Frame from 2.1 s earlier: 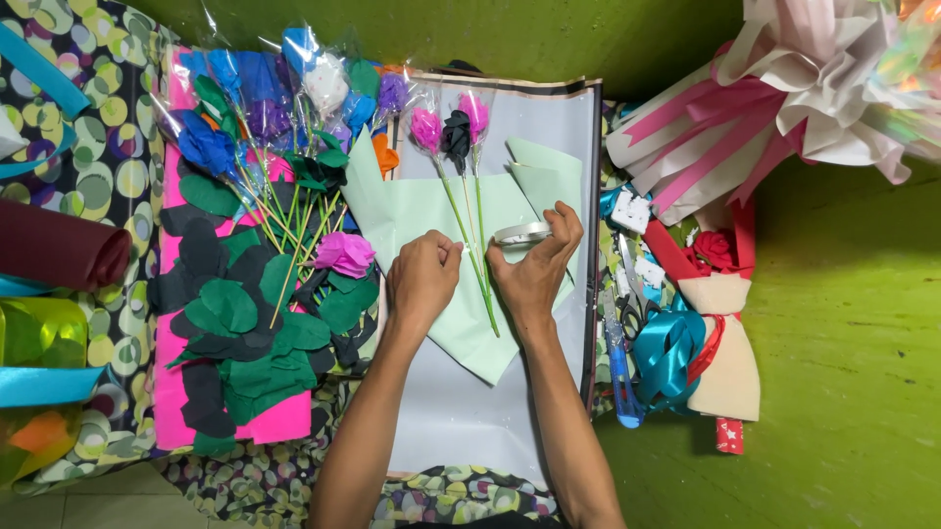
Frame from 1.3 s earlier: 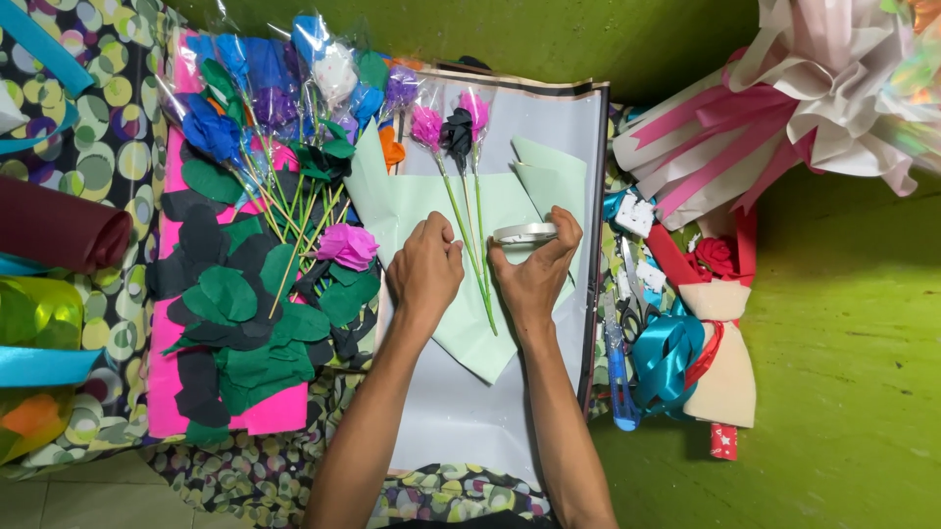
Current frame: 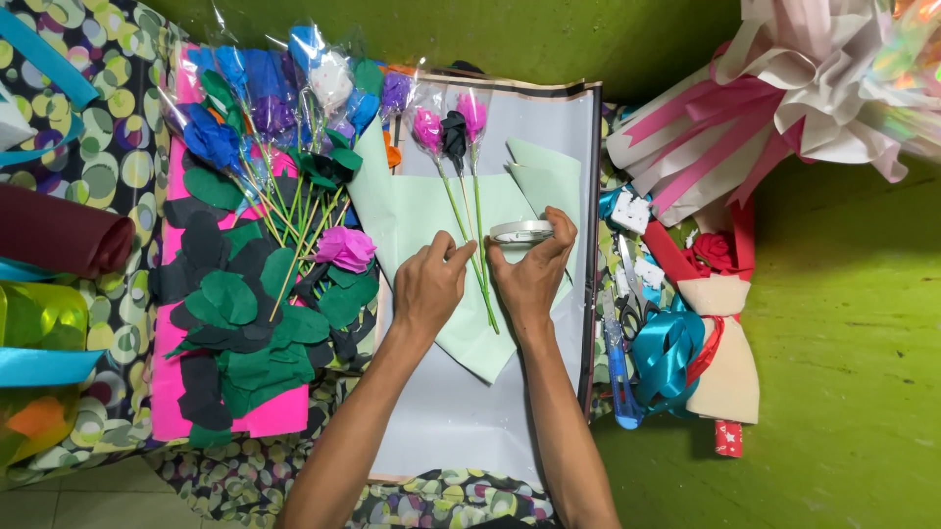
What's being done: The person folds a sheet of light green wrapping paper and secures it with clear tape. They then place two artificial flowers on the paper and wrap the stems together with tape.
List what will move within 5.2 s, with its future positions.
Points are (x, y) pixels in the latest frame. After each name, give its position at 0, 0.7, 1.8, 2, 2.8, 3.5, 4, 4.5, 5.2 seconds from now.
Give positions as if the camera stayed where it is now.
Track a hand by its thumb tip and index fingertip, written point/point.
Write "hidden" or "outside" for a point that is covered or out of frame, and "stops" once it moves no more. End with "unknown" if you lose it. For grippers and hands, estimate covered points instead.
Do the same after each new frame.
roll of clear tape: (520, 232) (522, 232) (523, 231) (525, 232) (495, 199) (496, 209) (522, 211) (521, 226) (508, 229)
left hand: (458, 254)/(473, 250) (452, 254)/(469, 238) (474, 276)/(490, 267) (473, 274)/(486, 266) (468, 285)/(483, 272) (429, 272)/(436, 234) (440, 250)/(449, 245) (440, 245)/(432, 231) (429, 247)/(419, 234)
right hand: (492, 241)/(547, 216) (494, 238)/(550, 214) (494, 239)/(552, 214) (492, 243)/(554, 213) (449, 226)/(520, 171) (448, 232)/(513, 188) (475, 228)/(553, 188) (482, 238)/(549, 208) (475, 245)/(534, 210)

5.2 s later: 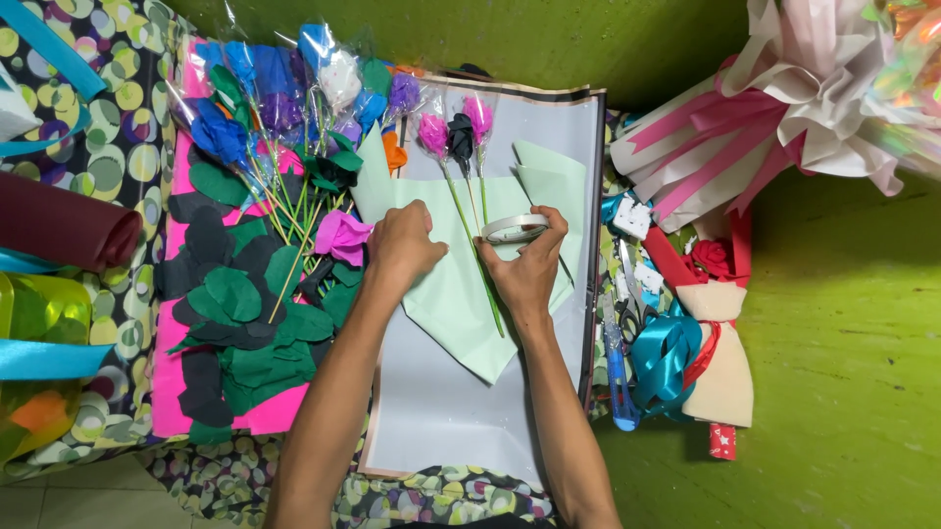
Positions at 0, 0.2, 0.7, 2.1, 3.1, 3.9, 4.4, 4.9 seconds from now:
roll of clear tape: (515, 229) (515, 229) (517, 229) (535, 228) stops
left hand: (435, 245)/(426, 231) (432, 251)/(429, 238) (448, 265)/(466, 245) (469, 290)/(488, 261) (477, 286)/(482, 250) (490, 232)/(475, 207) (497, 288)/(474, 221) (492, 288)/(474, 220)
right hand: (481, 244)/(541, 211) (481, 243)/(542, 211) (482, 241)/(546, 210) (501, 234)/(559, 211) stops

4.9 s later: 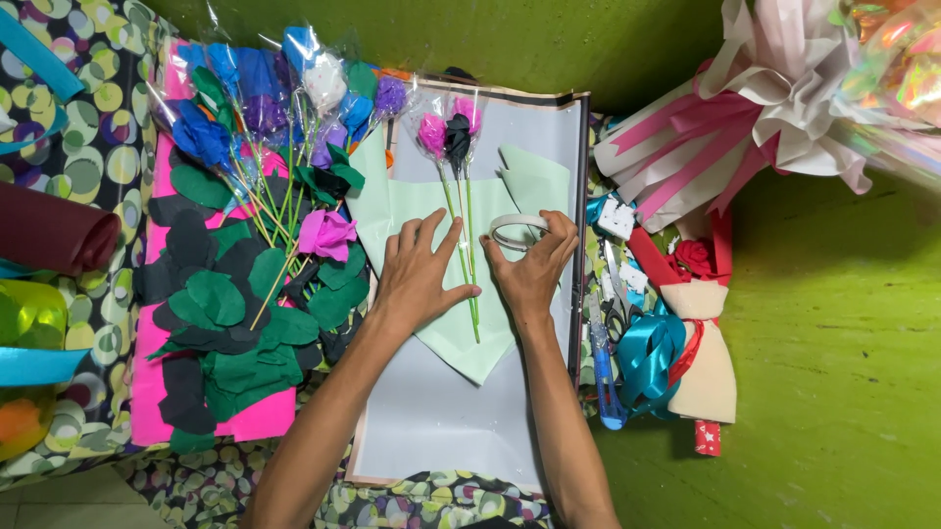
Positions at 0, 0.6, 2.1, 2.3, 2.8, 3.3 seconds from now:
left hand: (478, 290)/(459, 223) (478, 291)/(466, 272) (481, 275)/(479, 246) (481, 274)/(480, 246) (487, 278)/(488, 247) (485, 250)/(485, 216)
right hand: (491, 240)/(541, 214) (489, 241)/(541, 214) (494, 244)/(542, 216) (499, 252)/(545, 210) (512, 223)/(542, 222) (523, 221)/(534, 218)

